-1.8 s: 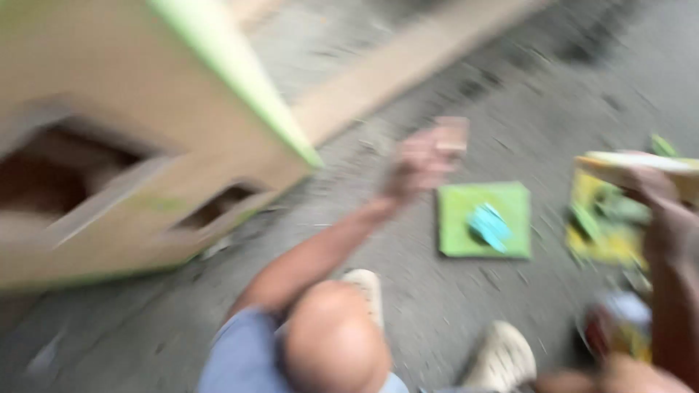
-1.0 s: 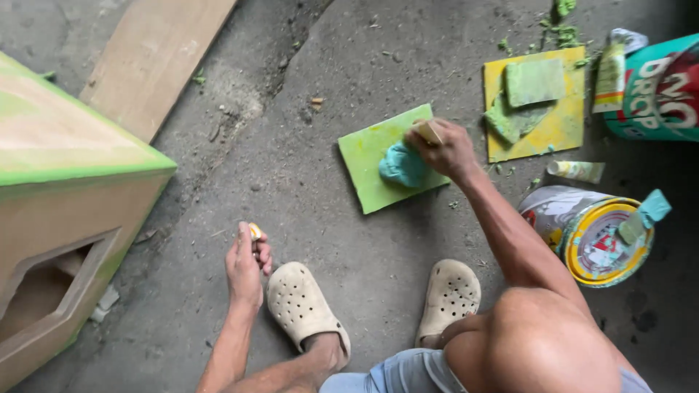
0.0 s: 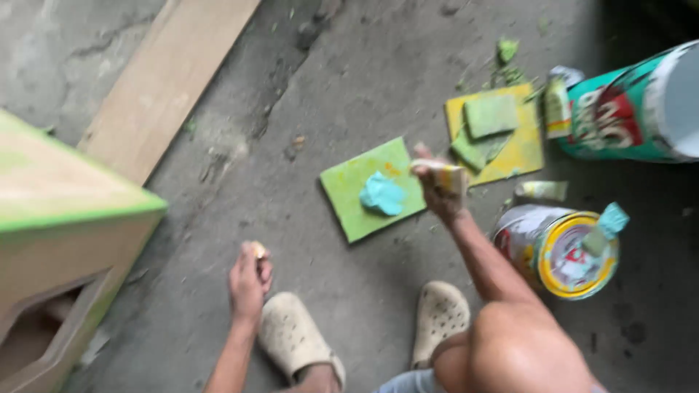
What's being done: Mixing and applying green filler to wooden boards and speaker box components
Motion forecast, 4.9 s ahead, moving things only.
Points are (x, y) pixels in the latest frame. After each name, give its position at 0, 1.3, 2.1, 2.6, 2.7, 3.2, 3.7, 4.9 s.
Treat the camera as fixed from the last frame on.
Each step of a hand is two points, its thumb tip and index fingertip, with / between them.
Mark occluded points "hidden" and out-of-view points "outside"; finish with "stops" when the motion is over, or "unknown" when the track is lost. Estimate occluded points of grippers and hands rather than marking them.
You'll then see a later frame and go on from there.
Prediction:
white and yellow hardener tube: (441, 174) (459, 164) (401, 153) (452, 191) (445, 216) (440, 229) (474, 226) hidden
small white tube cap: (258, 251) (316, 232) (291, 235) (364, 214) (384, 217) (415, 235) (458, 235) hidden
left hand: (242, 252)/(266, 265) (318, 238)/(316, 222) (289, 242)/(289, 230) (356, 218)/(358, 202) (381, 219)/(386, 204) (412, 240)/(422, 237) (471, 248)/(442, 222) (477, 225)/(516, 166)
right hand: (402, 175)/(404, 172) (455, 166)/(475, 151) (396, 160)/(389, 164) (455, 189)/(458, 185) (438, 222)/(445, 206) (442, 225)/(435, 223) (470, 223)/(464, 202) (430, 198)/(423, 162)

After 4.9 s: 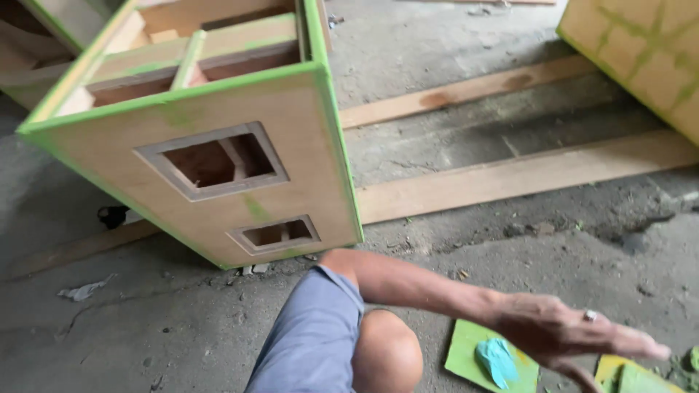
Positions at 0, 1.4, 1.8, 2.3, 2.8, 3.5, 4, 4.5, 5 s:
left hand: outside/(643, 352) (559, 364)/(557, 350) (544, 377)/(542, 369) (584, 392)/outside (535, 356)/(526, 347) outside outside outside (554, 392)/outside
right hand: (554, 363)/(563, 343) outside outside outside outside outside outside outside outside

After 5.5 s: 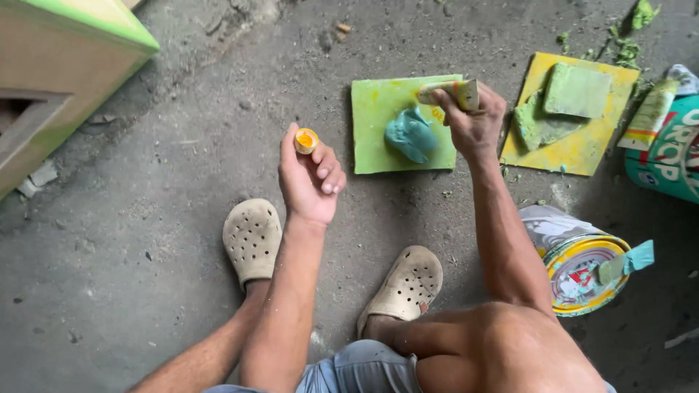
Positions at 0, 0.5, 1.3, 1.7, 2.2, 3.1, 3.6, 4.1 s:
pale green and yellow hardener tube: (450, 94) (464, 108) (479, 117) (473, 107) (475, 121) (545, 180) (536, 250) (528, 238)
small white tube cap with orange inside: (306, 140) (320, 134) (337, 139) (340, 122) (368, 118) (457, 163) (486, 223) hidden
left hand: (288, 124)/(312, 159) (300, 119)/(327, 149) (315, 113)/(339, 146) (316, 110)/(342, 144) (345, 110)/(365, 147) (449, 160)/(451, 166) (494, 224)/(495, 219) (500, 232)/(537, 246)
right hand: (434, 90)/(440, 89) (453, 104)/(458, 104) (467, 103)/(476, 112) (453, 106)/(462, 113) (459, 123)/(465, 125) (546, 188)/(540, 180) (517, 253)/(520, 250) (527, 233)/(508, 235)

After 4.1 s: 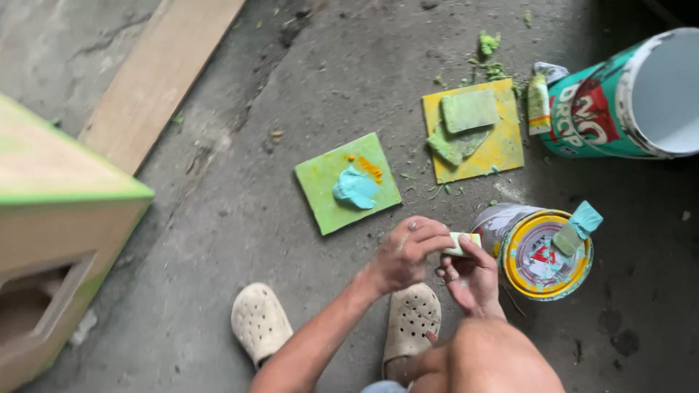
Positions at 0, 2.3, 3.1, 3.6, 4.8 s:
green square mixing board: (348, 182) (326, 189) (347, 204) (302, 221) (231, 257)
pale green and yellow hardener tube: (461, 245) (456, 166) stops
flat green putty scraper: (470, 110) hidden (410, 185) (362, 196) (304, 239)
left hand: (430, 248)/(456, 248) (276, 210)/(285, 202) (335, 230)/(330, 214) (304, 254)/(294, 238) (223, 278)/(233, 274)

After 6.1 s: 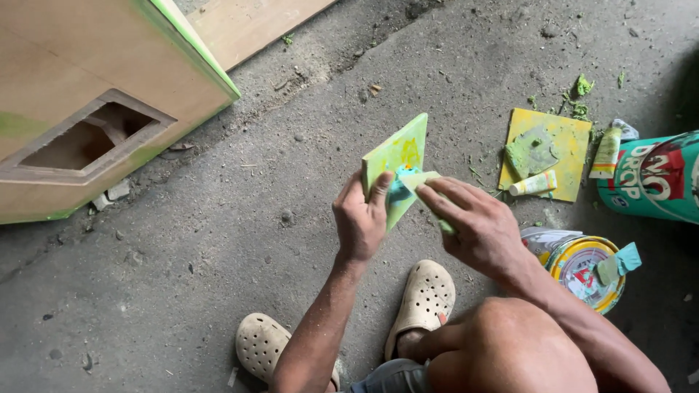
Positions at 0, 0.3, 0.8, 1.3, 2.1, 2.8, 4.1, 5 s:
green square mixing board: (395, 175) (404, 189) (404, 175) (389, 183) (383, 168) (390, 166) (411, 167) (395, 164)
flat green putty scraper: (428, 196) (425, 187) (457, 180) (416, 177) (420, 177) (412, 165) (428, 160) (427, 187)
left hand: (387, 174)/(382, 176) (372, 171)/(380, 189) (368, 174)/(375, 195) (353, 166)/(362, 189) (345, 163)/(361, 173) (338, 158)/(359, 173) (365, 155)/(383, 161) (369, 173)/(381, 181)
right hand: (450, 215)/(421, 190) (446, 202)/(414, 182) (455, 194)/(437, 169) (442, 193)/(405, 179) (446, 201)/(413, 169) (431, 202)/(399, 172) (445, 191)/(416, 180) (440, 201)/(404, 176)

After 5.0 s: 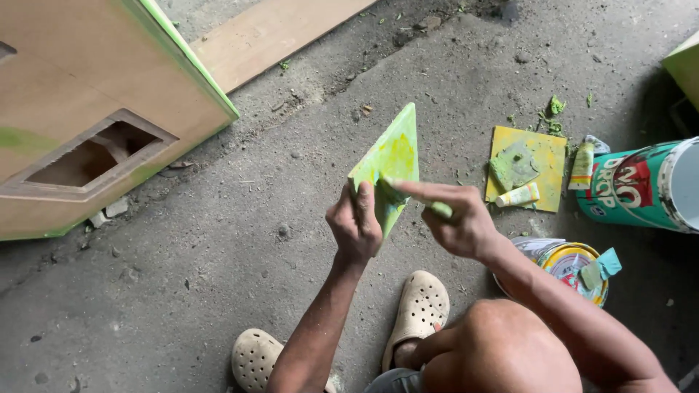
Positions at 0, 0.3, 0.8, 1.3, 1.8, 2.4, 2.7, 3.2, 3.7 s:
green square mixing board: (388, 177) (391, 182) (395, 177) (395, 178) (407, 182) (409, 190) (397, 178) (397, 166) (408, 162)
flat green putty scraper: (417, 198) (411, 186) (416, 171) (406, 172) (422, 181) (427, 177) (450, 172) (429, 194) (433, 158)
left hand: (363, 186)/(374, 193) (348, 172)/(366, 186) (344, 164)/(363, 180) (348, 159)/(366, 177) (361, 166)/(380, 171) (362, 168)/(376, 166) (363, 172)/(379, 187) (375, 183)/(386, 186) (355, 159)/(374, 163)
right hand: (430, 210)/(396, 187) (439, 212)/(405, 193) (439, 201)/(409, 182) (431, 202)/(405, 180) (439, 213)/(413, 196) (443, 208)/(417, 193) (470, 192)/(434, 174) (445, 208)/(416, 178) (448, 201)/(421, 165)

